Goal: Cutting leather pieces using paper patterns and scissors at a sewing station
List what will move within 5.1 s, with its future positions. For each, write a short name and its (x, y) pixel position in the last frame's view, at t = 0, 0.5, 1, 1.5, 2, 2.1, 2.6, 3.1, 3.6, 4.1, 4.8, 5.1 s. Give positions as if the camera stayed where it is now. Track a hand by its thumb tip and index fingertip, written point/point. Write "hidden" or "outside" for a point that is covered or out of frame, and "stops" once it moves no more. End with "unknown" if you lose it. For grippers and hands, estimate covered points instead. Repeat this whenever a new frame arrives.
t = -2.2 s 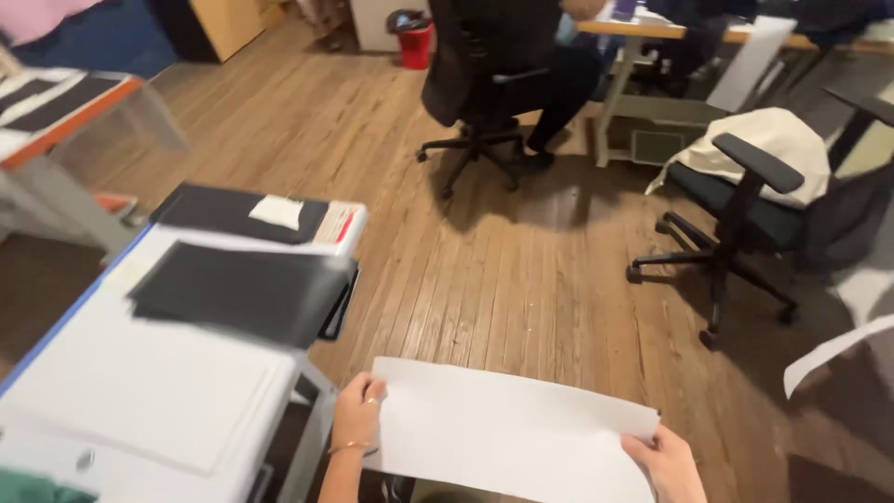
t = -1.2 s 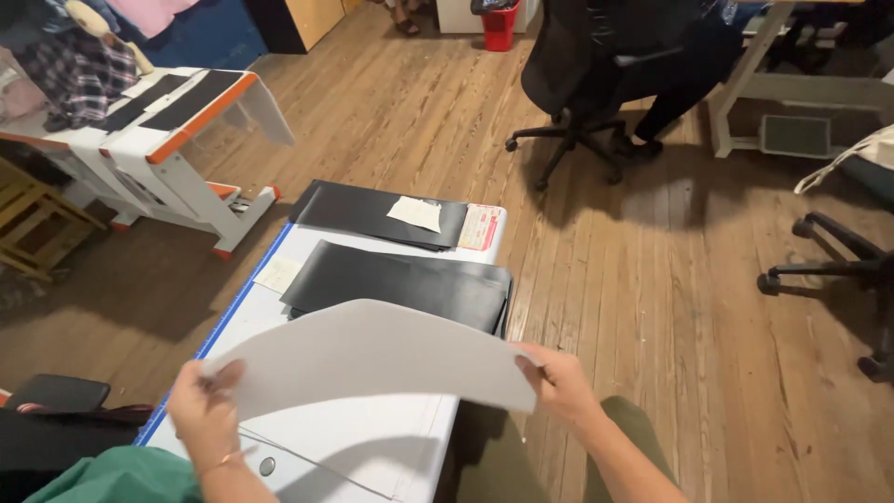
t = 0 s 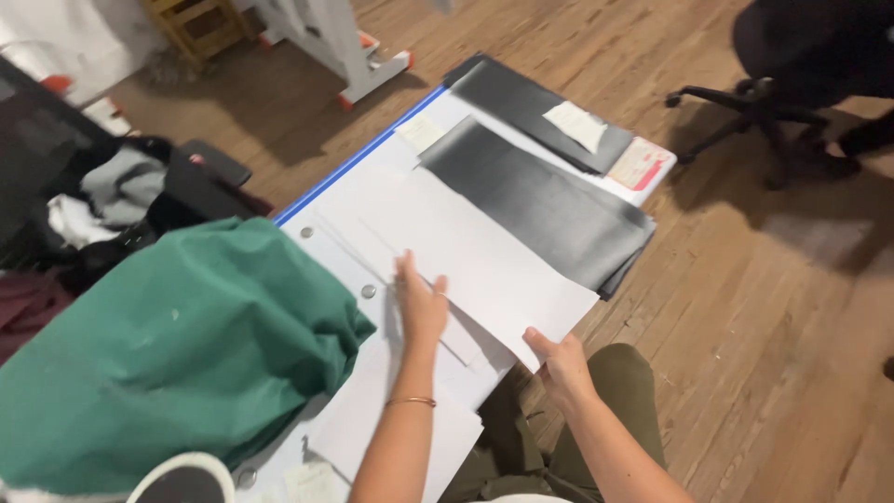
long white rectangular sheet: (472, 265) (434, 260) (468, 270) (438, 293) (431, 299) (432, 299) (438, 300) (429, 296) (524, 255) (683, 401) outside outside
left hand: (441, 278)/(407, 254) (416, 290)/(381, 290) (436, 282)/(432, 282) (404, 294)/(394, 300) (404, 297)/(397, 301) (404, 298)/(396, 299) (413, 300)/(399, 287) (401, 305)/(394, 300) (513, 310)/(514, 301) (641, 393)/(637, 377) outside outside
right hand: (522, 326)/(533, 321) (470, 322)/(481, 314) (550, 367)/(554, 347) (601, 291)/(617, 283) (615, 259)/(630, 277) (616, 261)/(626, 276) (599, 252)/(612, 246) (773, 267)/(683, 236) outside/(866, 302) outside/(754, 476) outside outside/(864, 499)

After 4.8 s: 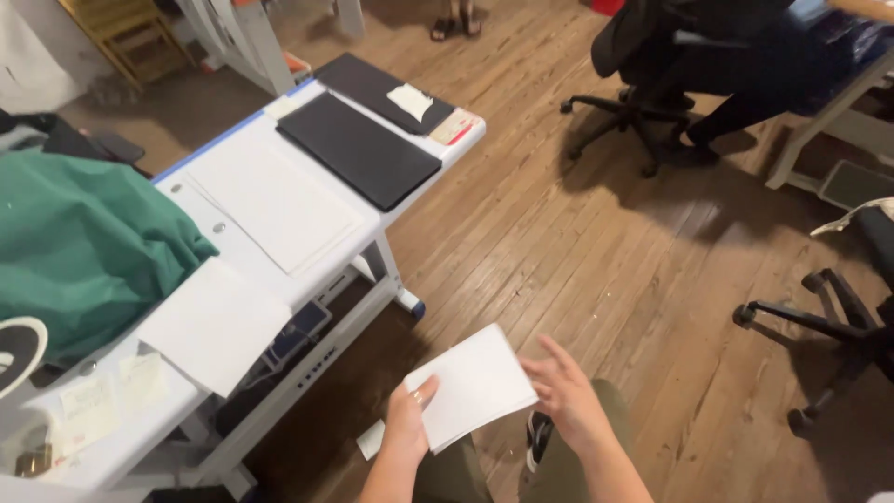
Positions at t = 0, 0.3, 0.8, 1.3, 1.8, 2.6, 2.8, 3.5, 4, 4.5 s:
long white rectangular sheet: (471, 387) (483, 413) (413, 400) (399, 406) (386, 383) (536, 402) (625, 423) outside outside outside
left hand: (438, 380)/(440, 373) (443, 391)/(448, 394) (382, 381)/(389, 381) (387, 400)/(395, 393) (294, 392)/(318, 373) (416, 352)/(394, 326) (510, 358)/(496, 331) (750, 474)/(744, 481) outside (881, 476)/outside
right hand: (538, 364)/(542, 342) (599, 351)/(570, 343) (496, 364)/(452, 366) (434, 406)/(432, 400) (453, 408)/(449, 398) (676, 483)/(680, 439) outside outside outside outside

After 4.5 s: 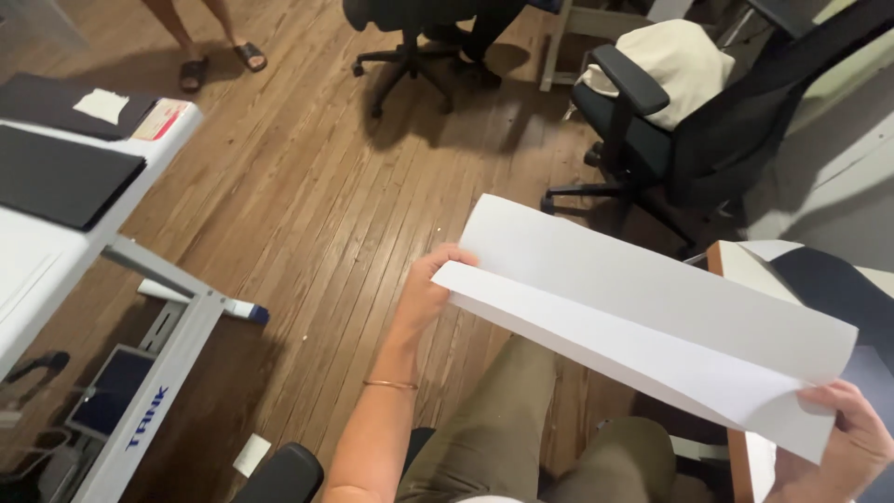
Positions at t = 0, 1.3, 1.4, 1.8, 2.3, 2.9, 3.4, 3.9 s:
long white rectangular sheet: (650, 324) (519, 322) (513, 317) (504, 332) (484, 340) (477, 353) (471, 355) (436, 350)
left hand: (463, 276)/(475, 265) (377, 306)/(370, 310) (372, 310)/(366, 313) (375, 331)/(367, 328) (370, 337)/(355, 324) (473, 313)/(478, 317) (464, 307)/(468, 307) (442, 303)/(438, 307)
right hand: (795, 398)/(803, 390) (645, 328)/(653, 327) (641, 325)/(649, 325) (621, 323)/(625, 325) (565, 319)/(569, 320) (515, 332)/(506, 324) (491, 318)/(495, 320) (431, 345)/(426, 290)

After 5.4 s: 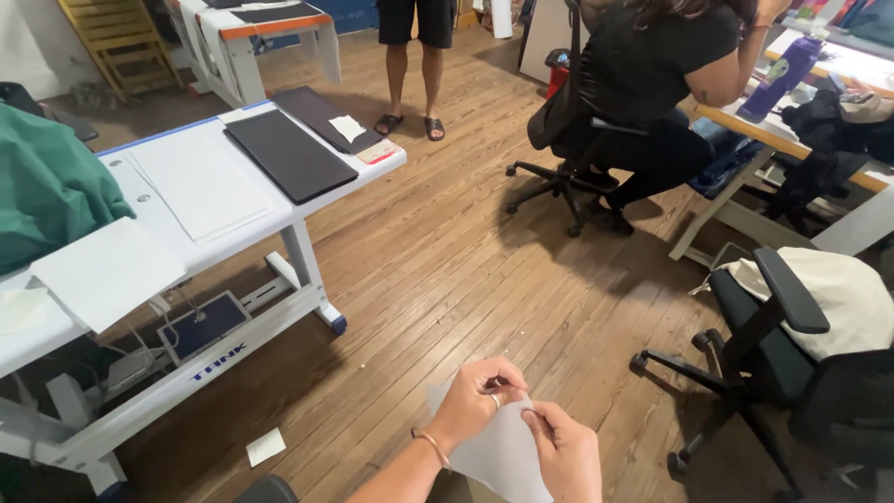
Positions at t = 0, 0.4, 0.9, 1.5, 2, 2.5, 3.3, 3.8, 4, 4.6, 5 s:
long white rectangular sheet: (500, 450) (497, 460) (531, 491) outside outside outside outside outside outside outside outside
left hand: (519, 393)/(521, 392) (517, 399)/(514, 401) (562, 460)/(574, 438) outside outside outside outside outside outside/(805, 501) outside outside
right hand: (528, 419)/(522, 414) (525, 429)/(520, 422) (571, 480)/(565, 462) outside outside outside outside outside outside outside outside

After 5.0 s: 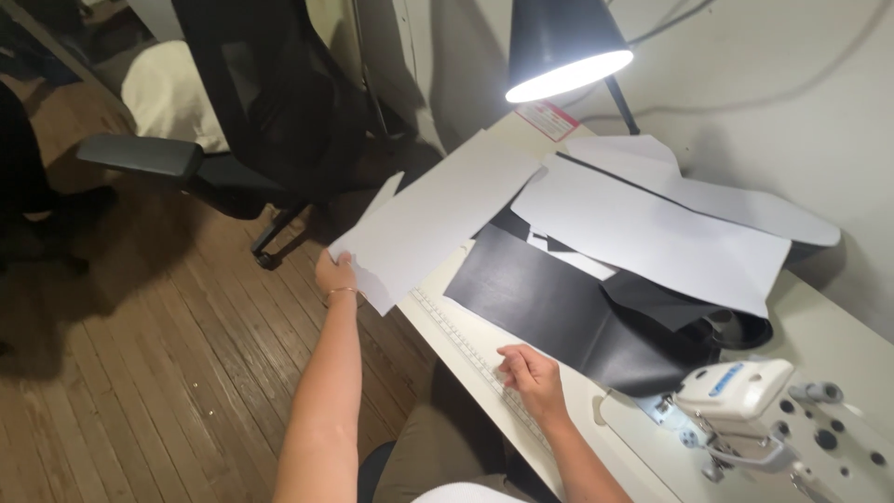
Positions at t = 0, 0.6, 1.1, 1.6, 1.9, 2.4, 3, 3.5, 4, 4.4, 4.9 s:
blue-handled scissors: outside outside outside outside outside outside outside (569, 426) (561, 448) (603, 454) (592, 435)
black leather piece with white backing: (559, 310) (559, 310) (566, 305) (582, 320) (575, 323) (576, 340) (579, 346) (562, 330) (549, 361) (536, 376) (514, 430)
black leather piece with white backing: (670, 303) (670, 303) (670, 303) (730, 301) (697, 302) (691, 316) (690, 330) (677, 316) (661, 335) (641, 335) (594, 354)
left hand: (342, 257)/(340, 257) (564, 367)/(572, 337) (668, 376)/(688, 358) (687, 289)/(665, 287) (615, 275)/(588, 285) (603, 288)/(585, 302) (604, 296)/(592, 312) (578, 294)/(575, 300) (556, 331)/(557, 338) (541, 351)/(544, 357) (517, 405)/(527, 389)
right hand: (511, 353)/(497, 357) (548, 414)/(538, 426) (635, 496)/(613, 499) outside outside outside outside (570, 454)/(558, 413) (569, 471)/(539, 429) (603, 489)/(597, 441) (609, 475)/(592, 430)

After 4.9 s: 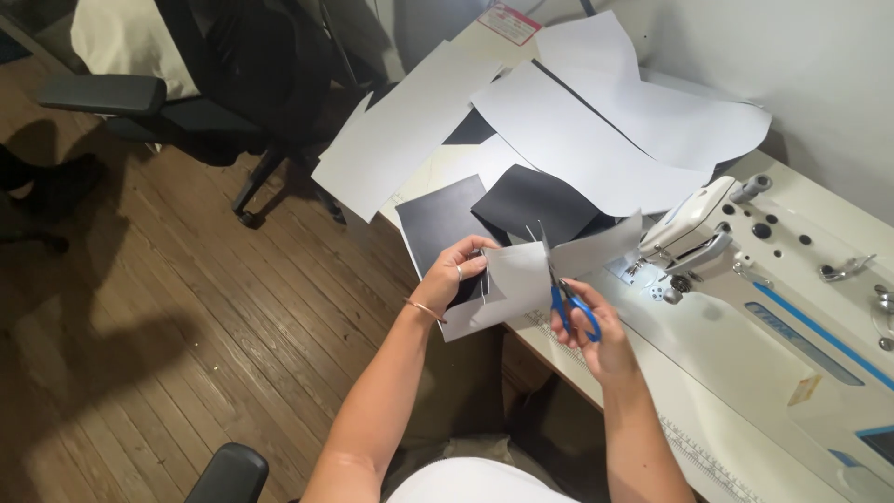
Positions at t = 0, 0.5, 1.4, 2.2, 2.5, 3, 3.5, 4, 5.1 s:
blue-handled scissors: (562, 291) (600, 302) (597, 310) (592, 308) (588, 317) (589, 314) (589, 315) (612, 356) (582, 310)
black leather piece with white backing: (482, 265) (460, 269) (370, 158) (385, 164) (383, 178) (383, 100) (400, 142) stops
black leather piece with white backing: (559, 221) (545, 227) (545, 227) (545, 227) (545, 227) (545, 227) (545, 227) (548, 230) (430, 61)
left hand: (487, 258)/(496, 244) (480, 311)/(480, 305) (352, 211)/(353, 206) (363, 216)/(355, 197) (359, 232)/(357, 212) (334, 178)/(336, 149) (351, 223)/(352, 216) (541, 250)/(556, 233) outside
right hand: (575, 312)/(560, 284) (593, 320)/(602, 284) (581, 327)/(596, 303) (580, 329)/(596, 303) (577, 332)/(593, 307) (576, 331)/(592, 305) (580, 334)/(595, 308) (602, 373)/(613, 342) (583, 327)/(581, 303)

